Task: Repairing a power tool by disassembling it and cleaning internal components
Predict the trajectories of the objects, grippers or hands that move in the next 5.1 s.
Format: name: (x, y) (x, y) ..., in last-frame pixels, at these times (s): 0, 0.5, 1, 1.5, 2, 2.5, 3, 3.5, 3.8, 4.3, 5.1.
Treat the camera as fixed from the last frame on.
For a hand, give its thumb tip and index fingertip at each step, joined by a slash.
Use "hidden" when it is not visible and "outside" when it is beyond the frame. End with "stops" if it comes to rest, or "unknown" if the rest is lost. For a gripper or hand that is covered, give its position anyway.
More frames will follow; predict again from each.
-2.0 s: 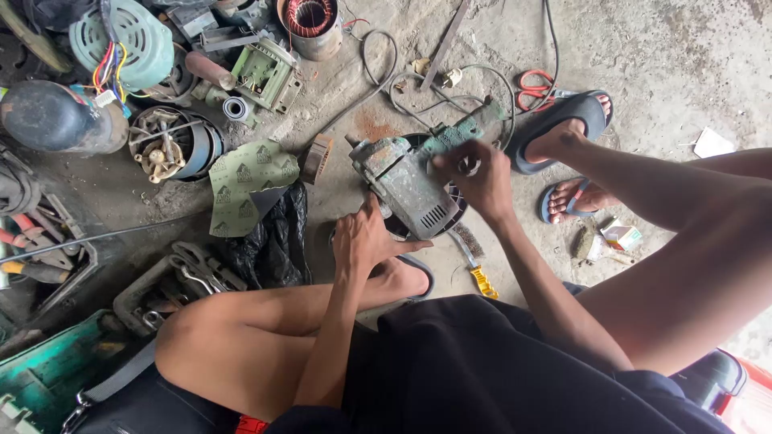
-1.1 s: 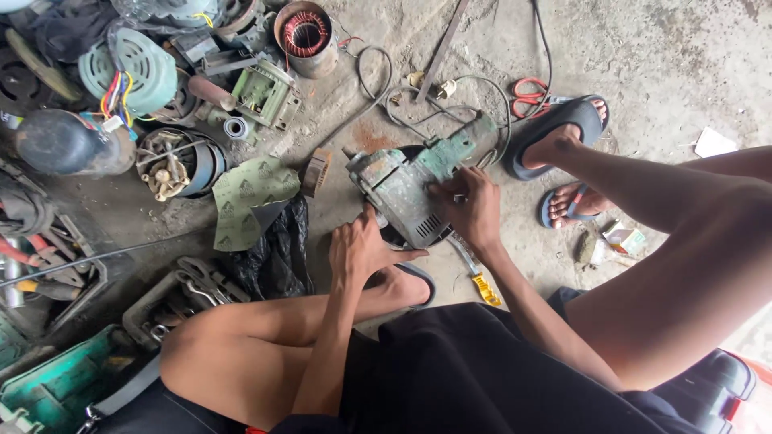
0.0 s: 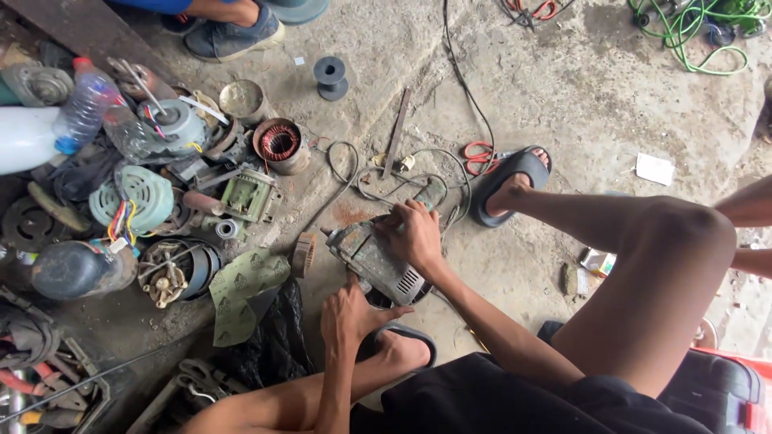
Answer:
green and gray electric drill: (379, 256) (378, 260) (378, 255) (380, 252) (379, 247) (378, 248) (375, 243) (373, 245) (369, 237) stops
small piece of sandpaper: (379, 223) (388, 236) (398, 250) (409, 263) (403, 248) hidden hidden hidden hidden (372, 216) (383, 222)
left hand: (413, 315)/(351, 282) (409, 315)/(351, 295) (398, 296)/(354, 301) (391, 290)/(352, 300) (393, 285)/(350, 297) (393, 284)/(354, 299) (396, 277)/(355, 295) (392, 275)/(356, 295) (388, 268)/(353, 287) stops
right hand: (377, 229)/(391, 227) (380, 236)/(394, 233) (388, 245)/(406, 245) (406, 264)/(421, 264) (403, 251)/(419, 249) (389, 239)/(408, 236) (375, 221)/(394, 223) (373, 223)/(383, 212) (380, 223)/(400, 222) (370, 219)/(382, 215) (380, 224)/(392, 217)

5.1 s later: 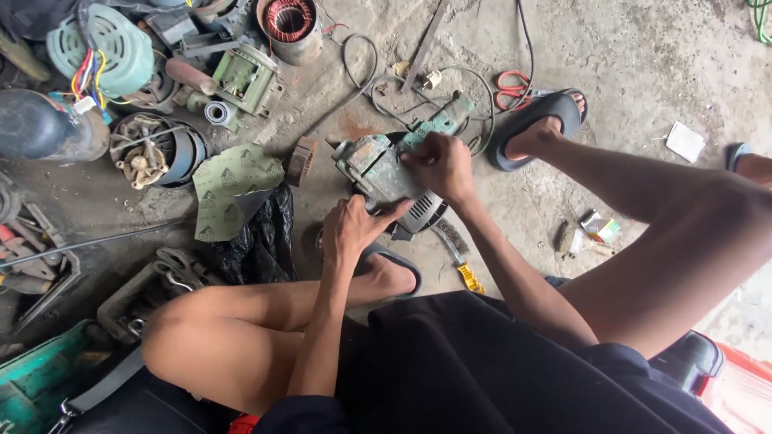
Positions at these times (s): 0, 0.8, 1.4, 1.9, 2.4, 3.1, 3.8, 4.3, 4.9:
small piece of sandpaper: (408, 159) (426, 175) (440, 209) (425, 182) (436, 200) (383, 170) (410, 203) (401, 196) hidden
left hand: (410, 209)/(364, 219) (409, 211)/(365, 222) (407, 212)/(364, 223) (405, 207)/(365, 219) (410, 212)/(365, 222) (412, 217)/(369, 231) (417, 229)/(371, 230) (406, 225)/(358, 229) (408, 226)/(367, 232)
right hand: (405, 161)/(419, 156) (413, 175)/(434, 178) (434, 208)/(452, 220) (421, 183)/(439, 191) (427, 203)/(446, 206) (378, 173)/(401, 172) (406, 207)/(423, 205) (399, 201)/(410, 196) (375, 180)/(385, 174)

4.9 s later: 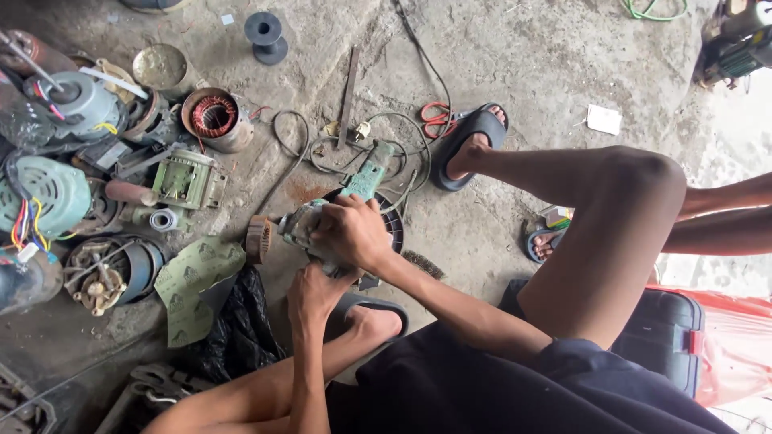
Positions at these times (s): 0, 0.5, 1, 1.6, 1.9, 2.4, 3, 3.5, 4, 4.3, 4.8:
green and gray electric drill: (338, 222) (339, 223) (332, 222) (336, 223) (331, 219) (333, 219) (336, 222) (336, 226) (333, 231) (337, 229) (336, 238)
small piece of sandpaper: hidden hidden hidden hidden hidden hidden (358, 241) (358, 244) (349, 197) (373, 219) (344, 230)
right hand: (318, 237)/(326, 229) (314, 242)/(327, 232) (310, 245)/(325, 234) (349, 261)/(362, 250) (311, 235)/(323, 225) (311, 237)/(326, 227) (354, 248)/(367, 239) (353, 246)/(369, 237) (345, 202)/(357, 208) (368, 223)/(368, 217) (344, 239)/(349, 227)

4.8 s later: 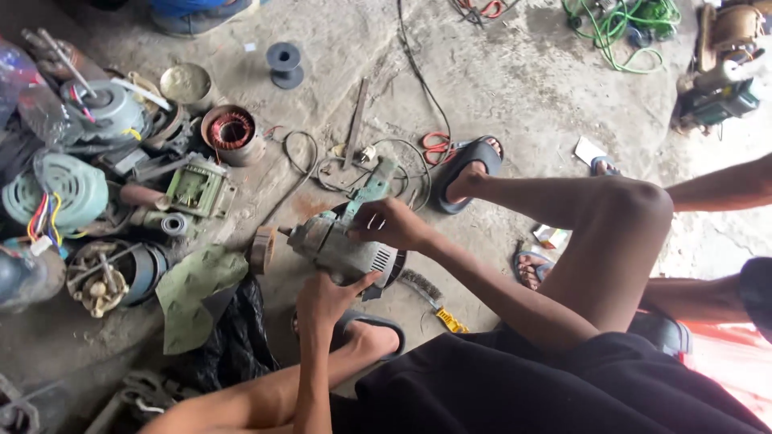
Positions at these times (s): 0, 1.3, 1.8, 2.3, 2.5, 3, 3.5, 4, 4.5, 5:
small piece of sandpaper: (353, 233) hidden hidden hidden (338, 235) (340, 236) (341, 237) (342, 238) (367, 247) (351, 251)
right hand: (353, 241)/(358, 231) (349, 254)/(352, 247) (349, 245)/(364, 236) (366, 257)/(381, 251) (342, 242)/(358, 237) (360, 264)/(379, 256) (344, 245)/(358, 239) (343, 243)/(361, 237) (358, 249)/(375, 243) (346, 247)/(364, 241)

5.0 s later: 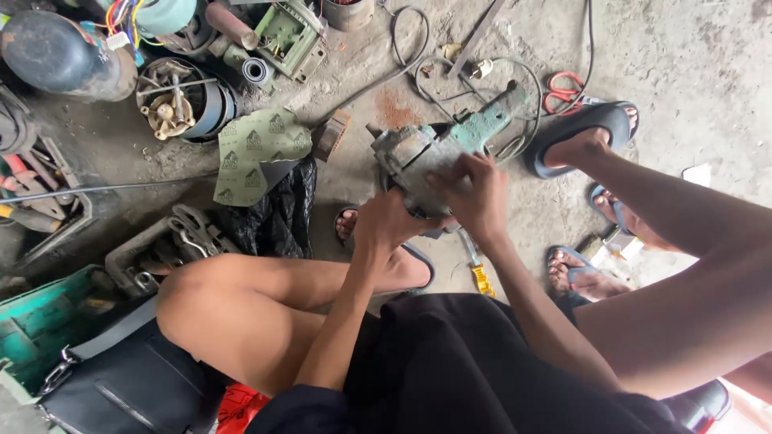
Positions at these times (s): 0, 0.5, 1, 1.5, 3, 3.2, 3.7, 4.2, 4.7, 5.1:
small piece of sandpaper: (433, 178) (412, 132) (423, 134) (430, 171) (400, 151) (443, 192) (414, 187) (423, 205) (408, 200) (480, 211)
left hand: (454, 224)/(404, 210) (456, 223)/(403, 207) (459, 223)/(404, 209) (451, 226)/(405, 211) (439, 220)/(400, 202) (415, 224)/(387, 213) (412, 217)/(390, 213) (414, 225)/(391, 214) (411, 223)/(392, 212) (421, 219)/(392, 202)
right hand: (429, 172)/(451, 174) (411, 140)/(433, 144) (422, 141)/(440, 141) (420, 171)/(439, 173) (396, 155)/(419, 154) (431, 194)/(454, 196) (405, 185)/(426, 187) (415, 202)/(435, 208) (404, 194)/(426, 202) (480, 212)/(494, 205)

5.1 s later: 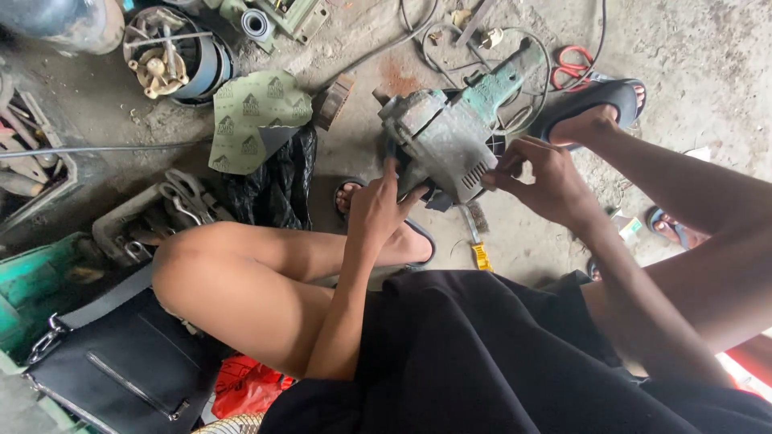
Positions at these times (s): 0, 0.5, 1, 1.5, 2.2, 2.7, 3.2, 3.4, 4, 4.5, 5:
green and gray electric drill: (450, 131) (441, 125) (443, 124) (442, 143) (441, 132) (443, 119) (442, 116) (441, 119) (442, 124) (427, 137) (438, 138)
small piece of sandpaper: (489, 180) (483, 196) (492, 191) (525, 198) (549, 82) (476, 145) (482, 138) (485, 137) (490, 133) (491, 133) (472, 140)
left hand: (426, 190)/(395, 173) (421, 180)/(395, 158) (421, 179)/(394, 158) (422, 190)/(400, 177) (423, 179)/(400, 166) (459, 158)/(406, 157) (444, 144)/(407, 164) (441, 149)/(406, 166) (424, 148)/(391, 150) (382, 181)/(373, 158) (435, 175)/(390, 165)
right hand: (489, 181)/(502, 174) (488, 216)/(489, 210) (490, 206)/(500, 199) (524, 196)/(531, 193) (539, 84)/(547, 87) (472, 146)/(484, 136) (480, 146)/(491, 139) (482, 144)/(495, 136) (486, 142)/(498, 134) (487, 139)/(503, 131) (471, 147)/(485, 139)

